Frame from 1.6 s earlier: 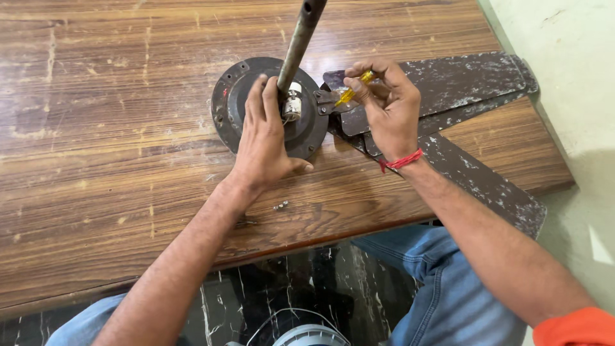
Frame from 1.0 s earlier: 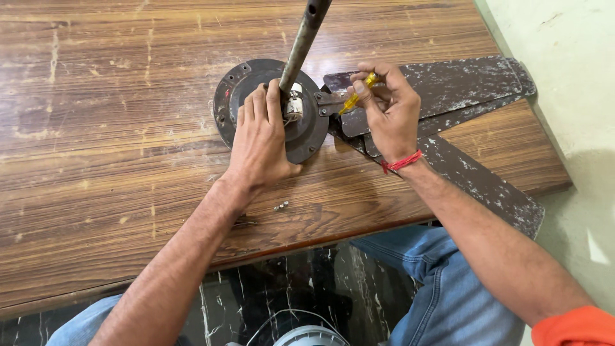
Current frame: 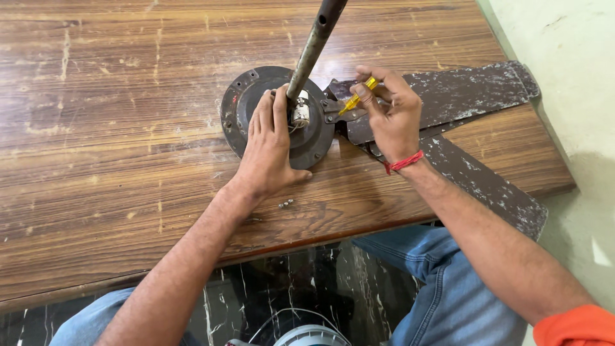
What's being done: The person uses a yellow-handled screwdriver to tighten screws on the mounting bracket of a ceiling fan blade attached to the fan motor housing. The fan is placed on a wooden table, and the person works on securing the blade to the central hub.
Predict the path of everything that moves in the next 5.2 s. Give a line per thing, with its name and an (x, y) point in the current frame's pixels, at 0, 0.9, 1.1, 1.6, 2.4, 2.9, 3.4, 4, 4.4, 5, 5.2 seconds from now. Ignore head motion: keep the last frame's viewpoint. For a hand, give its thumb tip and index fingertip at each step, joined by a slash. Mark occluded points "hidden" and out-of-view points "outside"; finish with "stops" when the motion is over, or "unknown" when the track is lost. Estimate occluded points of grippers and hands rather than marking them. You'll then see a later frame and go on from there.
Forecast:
left hand: (309, 173)/(279, 86) (277, 187)/(282, 83) (279, 186)/(283, 83) (311, 183)/(277, 86) stops
right hand: (356, 88)/(358, 70) (347, 98)/(353, 75) (345, 102)/(350, 82) (345, 103)/(350, 84) (349, 97)/(352, 82) (347, 99)/(348, 84) stops

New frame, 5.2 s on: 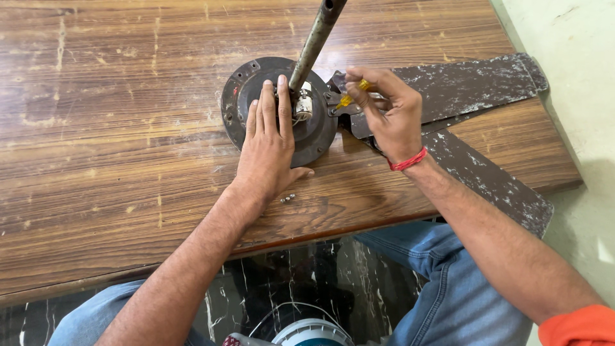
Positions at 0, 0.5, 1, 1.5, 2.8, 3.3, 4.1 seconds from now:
right hand: (349, 92)/(348, 73) (349, 93)/(341, 82) (351, 84)/(349, 66) (352, 86)/(353, 73) (370, 78)/(369, 71) stops

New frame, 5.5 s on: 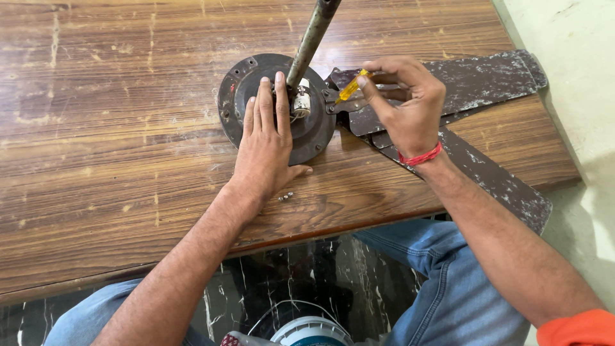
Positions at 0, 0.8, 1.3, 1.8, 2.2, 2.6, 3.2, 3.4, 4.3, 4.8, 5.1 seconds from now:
yellow-handled screwdriver: (350, 89) (349, 90) (347, 91) (349, 90) (348, 89) (351, 92) (353, 100) (353, 103) (351, 102) (341, 99) (346, 96)
left hand: (308, 172)/(279, 82) (308, 172)/(279, 81) (308, 173)/(279, 82) (309, 172)/(280, 82) (308, 172)/(278, 81) (321, 179)/(278, 80) (323, 165)/(277, 82) (323, 165)/(279, 82) (319, 162)/(282, 79) stops
right hand: (364, 79)/(367, 71) (362, 81)/(365, 72) (360, 83)/(361, 73) (363, 80)/(365, 72) (364, 80)/(365, 67) (361, 80)/(362, 68) (361, 84)/(361, 76) (357, 87)/(360, 79) (356, 88)/(353, 80) (353, 90)/(352, 81) (356, 83)/(360, 70)

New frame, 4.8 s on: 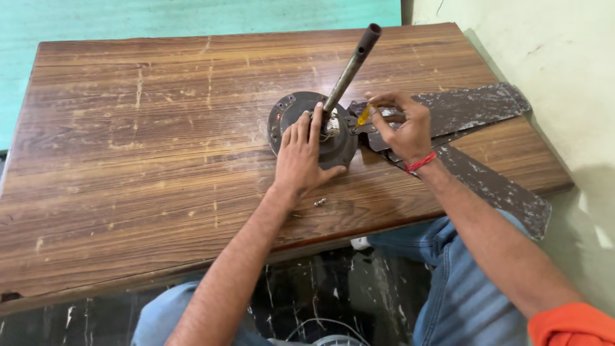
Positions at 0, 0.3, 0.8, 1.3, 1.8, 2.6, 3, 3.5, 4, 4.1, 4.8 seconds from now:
yellow-handled screwdriver: (363, 116) (367, 114) (360, 107) (366, 105) (372, 109) (374, 108) (370, 108) stops
left hand: (342, 171)/(314, 104) (344, 170)/(317, 103) (343, 166)/(314, 100) (343, 166)/(315, 103) (346, 171)/(318, 106) (349, 166)/(319, 103) (356, 156)/(338, 114) (340, 173)/(347, 149) stops
right hand: (373, 109)/(372, 102) (374, 104)/(377, 94) (361, 99)/(365, 87) (373, 99)/(376, 87) (375, 103)/(381, 90) (382, 102)/(388, 90) (375, 105)/(383, 93) (370, 106)/(379, 94) (373, 103)/(380, 91) stops

